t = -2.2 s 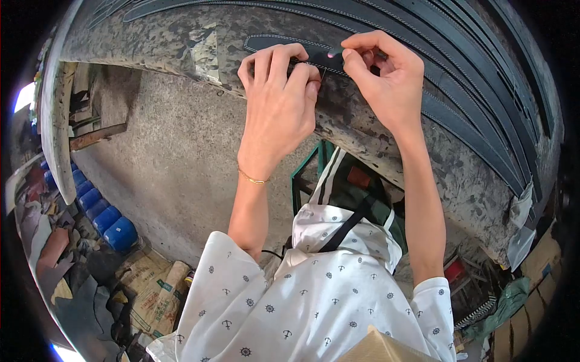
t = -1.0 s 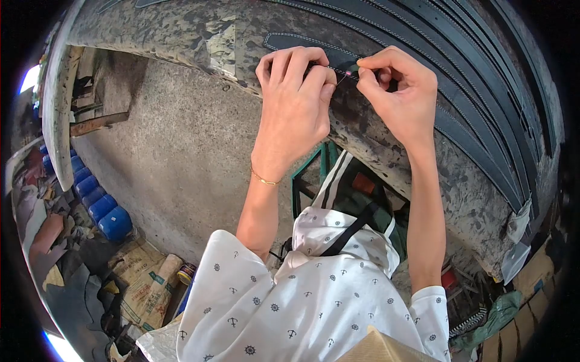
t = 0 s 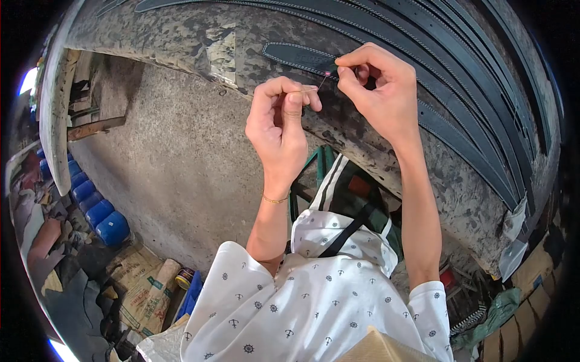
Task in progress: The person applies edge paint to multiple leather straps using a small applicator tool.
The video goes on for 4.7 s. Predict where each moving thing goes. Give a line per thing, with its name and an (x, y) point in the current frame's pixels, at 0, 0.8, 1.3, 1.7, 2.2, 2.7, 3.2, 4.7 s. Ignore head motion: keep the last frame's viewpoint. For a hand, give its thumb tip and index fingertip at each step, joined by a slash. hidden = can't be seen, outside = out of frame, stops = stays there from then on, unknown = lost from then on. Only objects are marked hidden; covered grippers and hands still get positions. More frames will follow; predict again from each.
small green applicator with pink tip: (333, 71) (335, 65) (333, 70) (333, 69) (332, 69) (431, 55) hidden (492, 140)
gray cloth rag: (514, 220) (514, 220) (514, 220) (514, 220) (514, 220) (514, 220) (517, 217) (334, 64)
left hand: (297, 88)/(299, 88) (298, 70)/(302, 69) (295, 45)/(299, 45) (294, 46)/(296, 46) (286, 45)/(289, 44) (230, 64)/(220, 60) (498, 238)/(501, 234) (320, 76)/(324, 65)

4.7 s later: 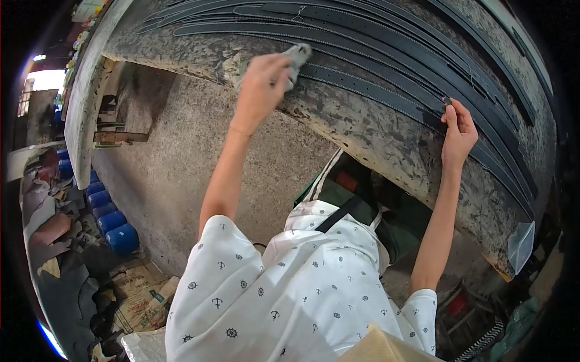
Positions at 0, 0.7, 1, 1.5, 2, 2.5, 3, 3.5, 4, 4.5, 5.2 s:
dark stitched leather strap: (385, 96) (385, 96) (385, 96) (371, 89) (373, 88) (374, 90) (381, 93) (381, 93) (397, 105) (400, 108) (406, 114)
small green applicator with pink tip: (447, 102) (447, 101) (448, 101) (447, 102) (448, 102) (450, 103) (451, 102) (402, 67) (314, 58) (310, 64) (310, 64)
gray cloth rag: (294, 62) (284, 63) (297, 63) (239, 59) stops
left hand: (288, 71)/(290, 65) (291, 80)/(292, 72) (295, 80)/(297, 74) (295, 84)/(301, 72) (295, 83)/(304, 74) (293, 84)/(305, 76) (295, 82)/(304, 74) (293, 67)/(296, 62) stops
right hand: (448, 106)/(448, 98) (450, 103)/(450, 97) (450, 104)/(449, 96) (450, 106)/(450, 98) (450, 107)/(451, 98) (452, 108)/(453, 98) (452, 107)/(454, 97) (407, 73)/(405, 63) (320, 58)/(318, 57) (316, 62)/(316, 63) (316, 64)/(317, 64)

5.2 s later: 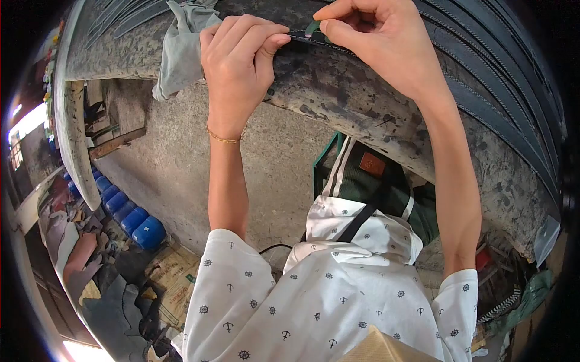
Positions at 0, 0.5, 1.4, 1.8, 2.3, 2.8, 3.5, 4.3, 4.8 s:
dark stitched leather strap: (464, 100) (466, 99) (466, 99) (466, 99) (466, 99) (448, 83) (448, 86) (467, 100) (467, 100)
small green applicator with pink tip: (313, 28) outside outside outside outside (311, 41) (309, 44) (321, 14) outside
gray cloth rag: (183, 49) (179, 35) (251, 7) (262, 8) (257, 8) (239, 14) (237, 18) (235, 20) (277, 29)
left hand: (286, 32)/(282, 32) (187, 34)/(156, 29) (291, 53)/(300, 36) (304, 75)/(307, 54) (298, 70)/(300, 49) (275, 48)/(273, 33) (275, 47)/(273, 34) (267, 46)/(269, 32) (309, 69)/(316, 52)
right hand: (325, 28)/(325, 26) (341, 3)/(338, 0) outside outside outside (322, 41)/(317, 33) (321, 42)/(318, 33) (331, 20)/(329, 17) outside

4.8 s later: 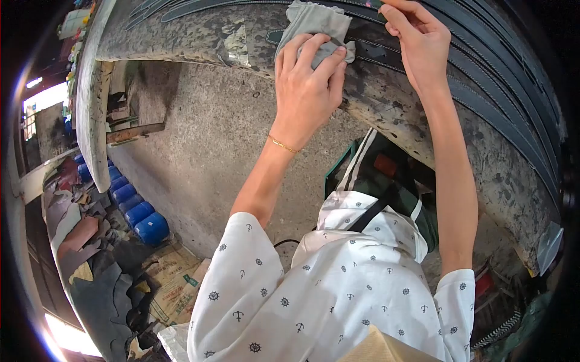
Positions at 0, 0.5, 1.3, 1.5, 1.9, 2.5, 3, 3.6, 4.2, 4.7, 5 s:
small green applicator with pink tip: (374, 5) (378, 4) (380, 2) (385, 4) (455, 58) (345, 13) (340, 28) (339, 32) (341, 30) (340, 30) (350, 17)
gray cloth rag: (317, 29) (304, 27) (303, 23) (300, 23) (332, 32) (272, 12) (266, 17) (267, 18) (271, 16) (278, 14) (286, 20)
left hand: (337, 63)/(343, 50) (322, 62)/(327, 45) (323, 66)/(337, 51) (322, 66)/(332, 49) (334, 72)/(345, 59) (317, 47)/(318, 31) (312, 35)/(314, 29) (315, 32)/(312, 30) (314, 31)/(315, 27) (315, 32)/(315, 27) (304, 33)/(306, 22)
right hand: (382, 8)/(381, 4) (386, 5)/(384, 1) (390, 7)/outside (396, 8)/outside (459, 62)/(454, 49) (354, 13)/(350, 5) (347, 27)/(347, 25) (347, 29)/(346, 26) (348, 29)/(347, 26) (348, 29)/(348, 27) (355, 18)/(353, 15)

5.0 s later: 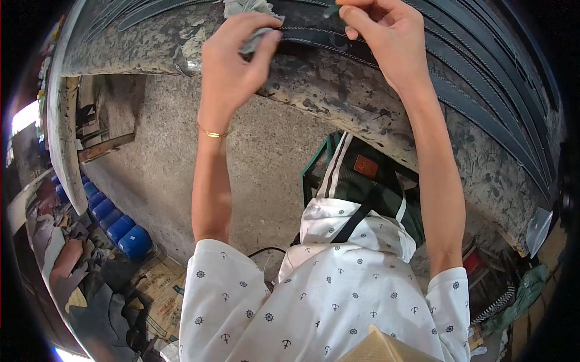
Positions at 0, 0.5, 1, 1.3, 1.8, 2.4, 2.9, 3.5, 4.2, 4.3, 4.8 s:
dark stitched leather strap: (444, 90) (445, 77) stops
small green applicator with pink tip: (331, 11) outside (465, 63) (507, 206) (499, 224) (500, 227) (503, 242) (503, 238) (500, 225) (502, 233) (473, 282)
gray cloth rag: (252, 18) (311, 42) (288, 24) (295, 33) (286, 40) (293, 37) (293, 38) (295, 38) (297, 39) (301, 39) (506, 221)
left hand: (275, 32)/(277, 19) (349, 86)/(374, 45) (271, 38)/(280, 23) (301, 70)/(308, 53) (299, 64)/(298, 47) (303, 63)/(301, 48) (305, 62)/(300, 43) (306, 63)/(300, 43) (308, 64)/(301, 44) (310, 64)/(305, 38) (498, 241)/(511, 249)
right hand: (337, 12)/(335, 9) outside (475, 75)/(466, 58) (508, 212)/(511, 204) (502, 226)/(494, 241) (501, 232)/(493, 248) (503, 245)/(505, 242) (503, 243)/(505, 237) (503, 229)/(492, 243) (503, 239)/(494, 246) (475, 287)/(478, 282)

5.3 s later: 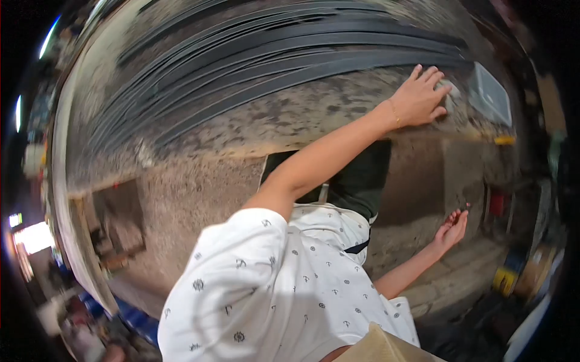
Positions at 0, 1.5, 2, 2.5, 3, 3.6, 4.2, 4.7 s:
dark stitched leather strap: (285, 81) (283, 89) (294, 91) (295, 80) (226, 104) (248, 95) (209, 115) (209, 116)
small green applicator with pink tip: (465, 208) (437, 119) (418, 102) (363, 38) (361, 39) (147, 102) (149, 140) (150, 140)
gray cloth rag: (448, 91) (436, 96) stops
left hand: (441, 103)/(444, 83) (175, 147)/(160, 138) (225, 103)/(224, 104) (287, 91)/(278, 82) (274, 81)/(268, 74) (151, 147)/(151, 148) (146, 153)/(149, 156) (146, 154)/(150, 157)
right hand: (466, 212)/(463, 209) (440, 126)/(434, 122) (420, 105)/(415, 100) (366, 40)/(363, 39) (365, 43)/(362, 40) (150, 102)/(151, 97) (149, 136)/(150, 133) (150, 137)/(149, 133)

